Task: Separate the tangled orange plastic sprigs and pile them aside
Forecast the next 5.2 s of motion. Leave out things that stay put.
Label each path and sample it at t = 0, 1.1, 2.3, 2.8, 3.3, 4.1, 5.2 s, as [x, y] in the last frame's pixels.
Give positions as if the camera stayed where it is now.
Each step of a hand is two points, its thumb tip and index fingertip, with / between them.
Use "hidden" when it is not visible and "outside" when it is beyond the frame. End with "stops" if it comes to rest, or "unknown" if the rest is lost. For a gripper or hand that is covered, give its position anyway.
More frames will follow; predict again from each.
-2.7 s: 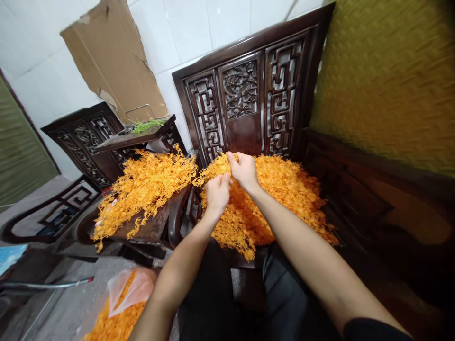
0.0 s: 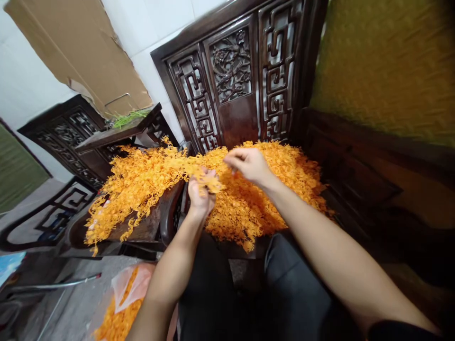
orange plastic sprig: [210, 175] hidden [223, 178] [204, 201] [219, 183] [227, 179] [218, 185]
right hand: [226, 155]/[228, 159] [367, 281]/[366, 281] [222, 147]/[238, 159] unknown

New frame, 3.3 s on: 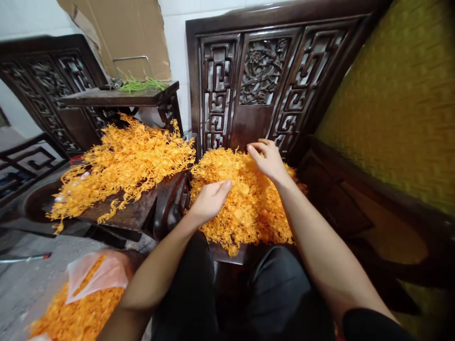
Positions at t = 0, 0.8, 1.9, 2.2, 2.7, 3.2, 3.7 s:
orange plastic sprig: [233, 182] [240, 179] [236, 183] [234, 194] [238, 194] [229, 177] [230, 185]
left hand: [233, 180]/[222, 198] [230, 182]/[220, 199] [236, 185]/[219, 199] [233, 182]/[219, 197] [232, 179]/[218, 196] [225, 175]/[216, 191] [222, 174]/[212, 192]
right hand: [252, 142]/[252, 147] [260, 164]/[263, 159] [236, 153]/[229, 170] [266, 146]/[266, 154] [226, 169]/[238, 183] [239, 163]/[233, 161] [234, 154]/[235, 168]

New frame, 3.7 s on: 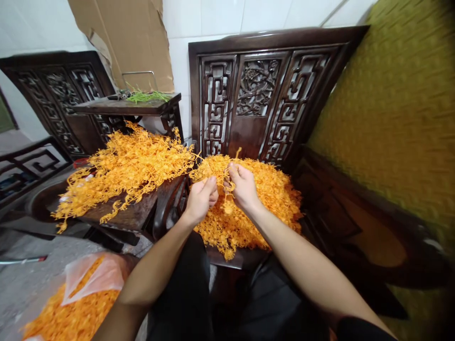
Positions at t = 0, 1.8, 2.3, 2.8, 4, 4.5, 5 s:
orange plastic sprig: [226, 188] [219, 188] [215, 179] [209, 178] [206, 180] [191, 176] [216, 178]
left hand: [219, 178]/[209, 194] [216, 178]/[207, 194] [207, 168]/[207, 183] unknown
right hand: [230, 160]/[231, 173] [230, 176]/[224, 171] [242, 174]/[239, 174] [223, 188]/[230, 197] [229, 176]/[227, 187] [217, 229]/[218, 235] [227, 170]/[232, 162]

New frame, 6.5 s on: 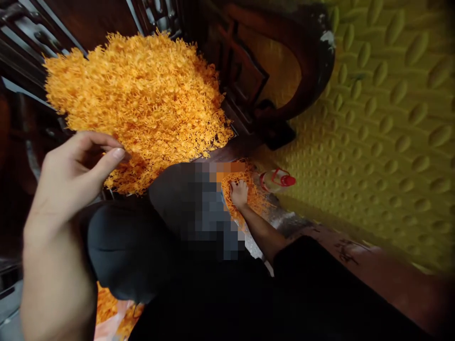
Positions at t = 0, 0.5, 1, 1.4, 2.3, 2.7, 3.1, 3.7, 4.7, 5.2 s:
left hand: [127, 153]/[120, 148] [131, 151]/[125, 147] [133, 161]/[126, 154] [125, 161]/[118, 153] unknown
right hand: [232, 186]/[231, 184] [232, 185]/[231, 183] [214, 199]/[229, 181] [219, 195]/[227, 179] [235, 190]/[236, 182] [222, 201]/[231, 184] unknown

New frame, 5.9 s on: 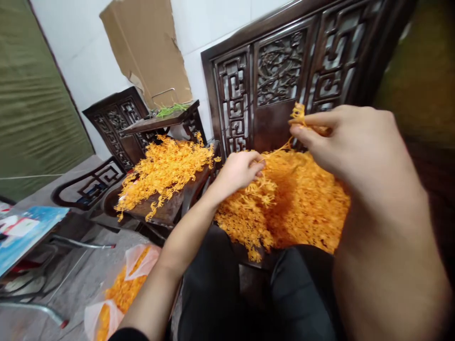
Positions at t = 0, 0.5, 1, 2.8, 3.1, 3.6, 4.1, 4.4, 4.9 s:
orange plastic sprig: [269, 170] [273, 190] [273, 200] [259, 173] [266, 166] [284, 166] [254, 163] [256, 169] [269, 169]
left hand: [267, 165]/[268, 168] [277, 181]/[277, 186] [255, 195]/[250, 198] [253, 178]/[247, 190] [261, 165]/[257, 180] [261, 162]/[252, 159] [248, 142]/[254, 155] [239, 148]/[241, 154] [257, 152]/[252, 151]
right hand: [295, 132]/[304, 136] [274, 189]/[263, 161] unknown

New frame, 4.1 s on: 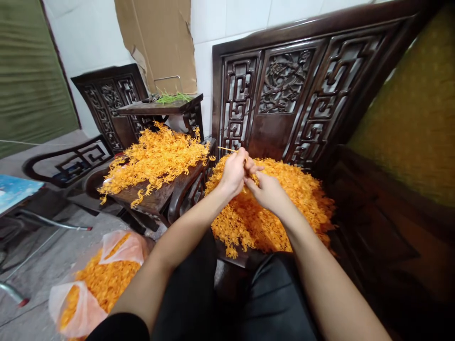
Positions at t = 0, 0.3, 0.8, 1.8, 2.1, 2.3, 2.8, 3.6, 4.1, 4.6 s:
orange plastic sprig: [245, 167] [246, 172] [258, 174] [254, 184] [255, 196] [257, 193] [239, 178] [237, 183] [239, 178] [225, 184]
left hand: [244, 145]/[247, 159] [234, 150]/[235, 156] [250, 157]/[246, 155] [250, 190]/[246, 196] [250, 193]/[244, 195] [246, 192]/[238, 200] [234, 169]/[232, 179] [231, 174]/[228, 178] [242, 179]/[235, 188] [230, 166]/[229, 179]
right hand: [243, 178]/[243, 181] [246, 181]/[251, 185] [258, 178]/[261, 187] [260, 189]/[256, 167] [255, 190]/[255, 188] [270, 174]/[276, 174] [274, 171]/[269, 163] [284, 177]/[284, 175] [242, 183]/[238, 173] [336, 175]/[323, 163]

